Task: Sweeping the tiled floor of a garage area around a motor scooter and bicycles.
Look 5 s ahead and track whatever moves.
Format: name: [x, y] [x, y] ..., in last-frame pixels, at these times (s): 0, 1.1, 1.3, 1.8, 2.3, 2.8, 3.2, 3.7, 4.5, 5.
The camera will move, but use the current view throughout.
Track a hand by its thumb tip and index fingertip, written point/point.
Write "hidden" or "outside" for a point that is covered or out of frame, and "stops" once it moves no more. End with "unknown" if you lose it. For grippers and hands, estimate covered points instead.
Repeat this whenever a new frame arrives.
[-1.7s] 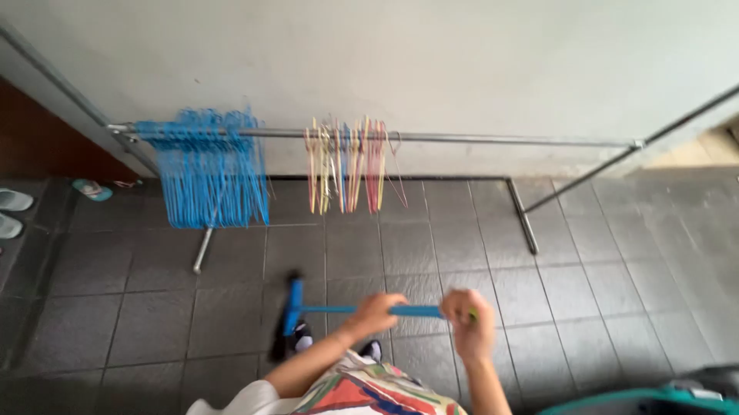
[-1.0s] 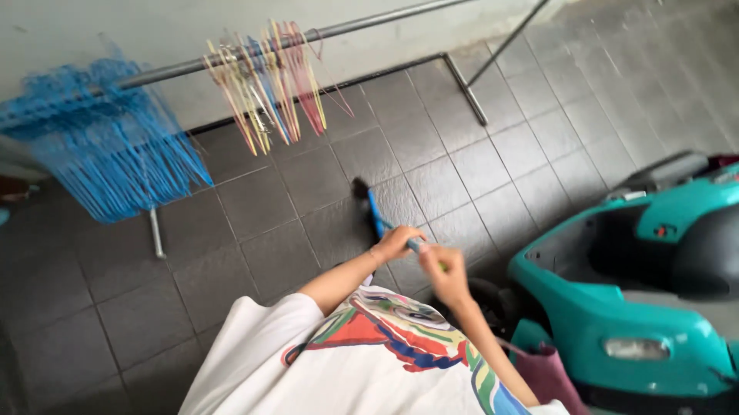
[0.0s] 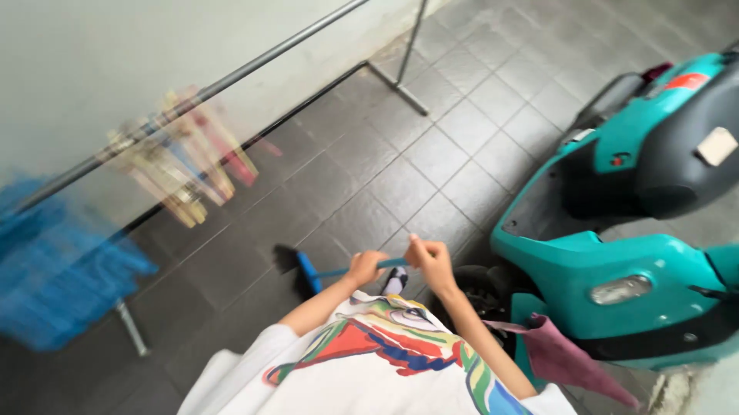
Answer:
blue broom with black bristles: [333, 273] [407, 206] [443, 170] [341, 217] [394, 161] [416, 107] [398, 128] [513, 42] [483, 84] [513, 64]
left hand: [387, 267]/[390, 260] [440, 230]/[446, 225] [462, 203]/[461, 199] [396, 220]/[392, 219] [428, 176]/[433, 171] [449, 128]/[456, 124] [428, 139]/[427, 141] [519, 78]/[520, 73] [504, 110]/[509, 106] [532, 100]/[540, 91]
right hand: [413, 236]/[413, 262] [472, 214]/[479, 233] [463, 216]/[478, 229] [453, 171]/[443, 190] [449, 140]/[457, 162] [501, 77]/[501, 103] [466, 73]/[473, 93] [534, 52]/[538, 64] [548, 64]/[549, 83] [619, 27]/[616, 54]

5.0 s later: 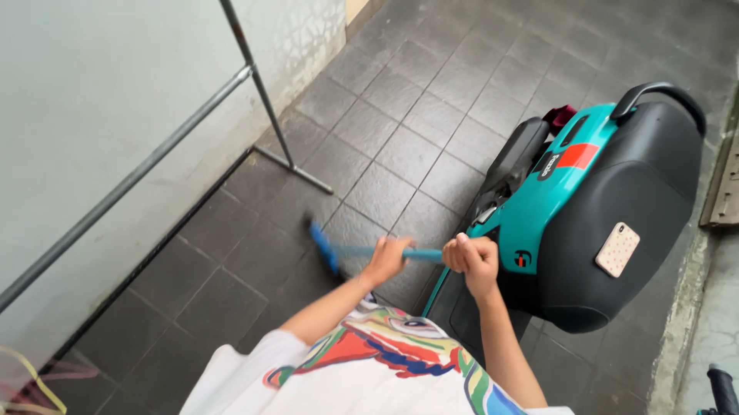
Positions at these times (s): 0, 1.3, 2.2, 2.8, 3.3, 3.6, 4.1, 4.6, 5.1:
blue broom with black bristles: [359, 250] [384, 312] [396, 232] [378, 267] [402, 214] [423, 258] [405, 260] [399, 265] [388, 243]
left hand: [409, 257]/[415, 245] [418, 330]/[430, 333] [405, 288]/[410, 290] [386, 321]/[395, 325] [422, 279]/[428, 277] [424, 322]/[431, 323] [407, 313]/[415, 319] [416, 315]/[424, 318] [407, 288]/[415, 291]
right hand: [462, 237]/[468, 269] [415, 276]/[408, 299] [435, 333]/[407, 342] [414, 325]/[393, 335] [460, 343]/[430, 353] [432, 303]/[417, 318] [448, 319]/[420, 329] [485, 319]/[458, 333] [454, 270]/[434, 289]

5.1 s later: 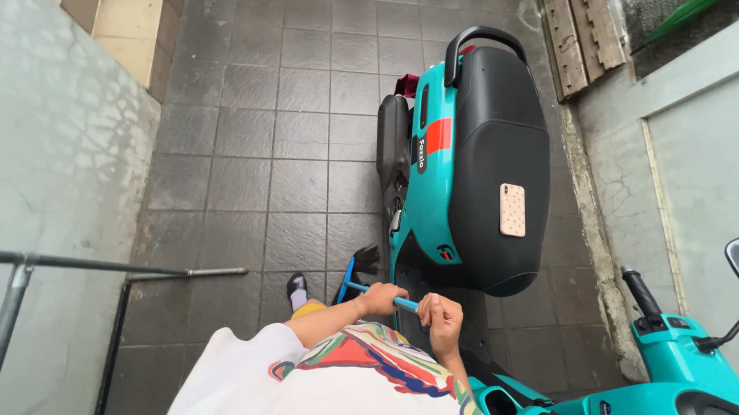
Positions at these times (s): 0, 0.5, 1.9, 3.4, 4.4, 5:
blue broom with black bristles: [360, 288] [350, 279] [151, 384] [180, 365] [141, 318] [150, 212]
left hand: [398, 306]/[406, 302] [394, 303]/[397, 302] [230, 304]/[230, 304] [235, 302]/[234, 292] [209, 269]/[202, 251] [212, 207]/[208, 199]
right hand: [435, 295]/[428, 320] [415, 281]/[408, 309] [203, 215]/[225, 235] [179, 262]/[202, 272] [170, 219]/[202, 232] [184, 246]/[209, 249]

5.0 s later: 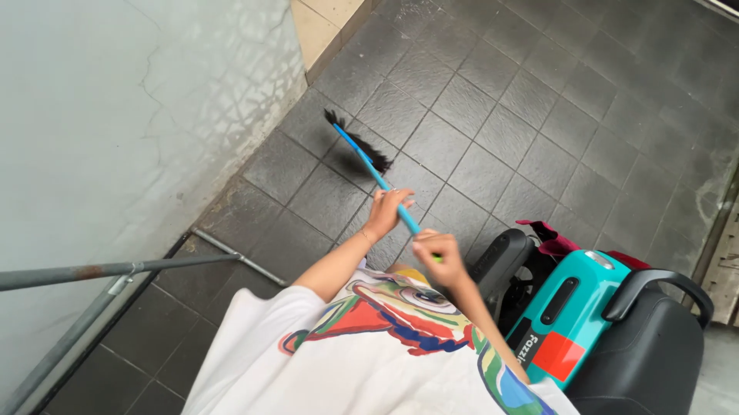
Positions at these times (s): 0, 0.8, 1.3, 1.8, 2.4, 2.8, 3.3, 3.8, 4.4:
blue broom with black bristles: [382, 183] [351, 206] [385, 170] [356, 203] [475, 115] [454, 163] [604, 207] [604, 335] [536, 199]
left hand: [413, 203]/[415, 194] [393, 218]/[398, 212] [427, 175]/[432, 170] [403, 195]/[410, 188] [499, 148]/[507, 140] [468, 204]/[488, 190] [581, 260]/[595, 261] [535, 351]/[538, 355] [506, 235]/[505, 237]
right hand: [415, 247]/[427, 259] [412, 218]/[421, 241] [527, 151]/[528, 185] [438, 162]/[450, 185] [575, 174]/[568, 201] [495, 191]/[496, 208] [699, 324]/[664, 332] [677, 361]/[650, 357] [568, 276]/[554, 274]

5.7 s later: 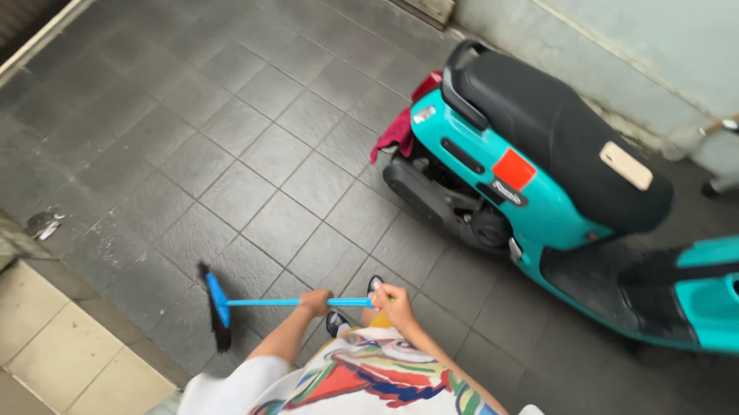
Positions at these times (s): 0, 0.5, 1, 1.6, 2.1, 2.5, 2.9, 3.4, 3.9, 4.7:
blue broom with black bristles: [283, 302] [340, 277] [341, 251] [343, 205] [370, 191] [305, 213] [383, 96] [371, 130] [356, 119] [409, 104]
left hand: [336, 306]/[340, 295] [383, 292]/[397, 279] [375, 257]/[381, 247] [381, 215]/[390, 211] [405, 198]/[409, 189] [347, 207]/[351, 203] [414, 121]/[418, 116] [404, 130]/[405, 129] [394, 124]/[398, 121] [437, 121]/[442, 117]
right hand: [375, 285]/[379, 302] [387, 319]/[409, 319] [379, 246]/[388, 267] [439, 195]/[447, 219] [413, 179]/[421, 198] [393, 164]/[397, 182] [436, 87]/[438, 102] [420, 82]/[427, 100] [445, 71]/[444, 89] [453, 71]/[454, 90]

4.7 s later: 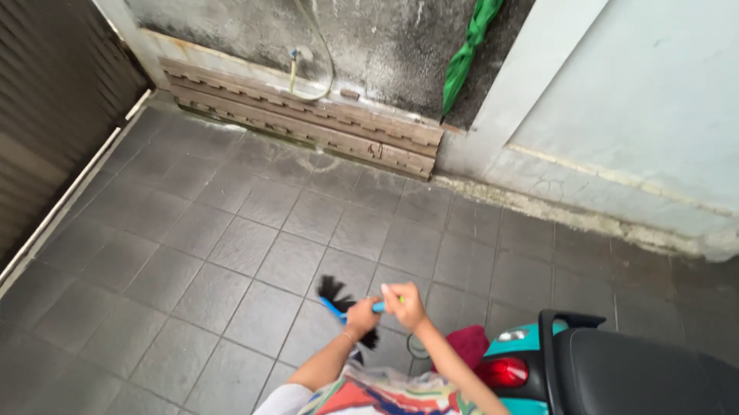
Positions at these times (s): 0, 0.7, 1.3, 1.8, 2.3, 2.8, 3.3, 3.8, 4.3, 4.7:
blue broom with black bristles: [344, 316] [383, 261] [364, 300] [375, 271] [371, 275] [344, 259] [391, 231] [333, 289] [416, 214] [349, 278]
left hand: [382, 311]/[387, 300] [419, 276]/[422, 270] [410, 290]/[408, 284] [424, 273]/[427, 268] [415, 272]/[415, 263] [390, 262]/[397, 255] [423, 243]/[428, 237] [392, 274]/[391, 271] [446, 235]/[448, 232] [392, 273]/[391, 269]
right hand: [382, 287]/[390, 307] [439, 265]/[438, 283] [433, 249]/[437, 270] [488, 232]/[487, 262] [436, 233]/[438, 255] [449, 220]/[447, 244] [431, 225]/[434, 244] [426, 219]/[425, 236] [456, 210]/[458, 228] [429, 227]/[430, 246]

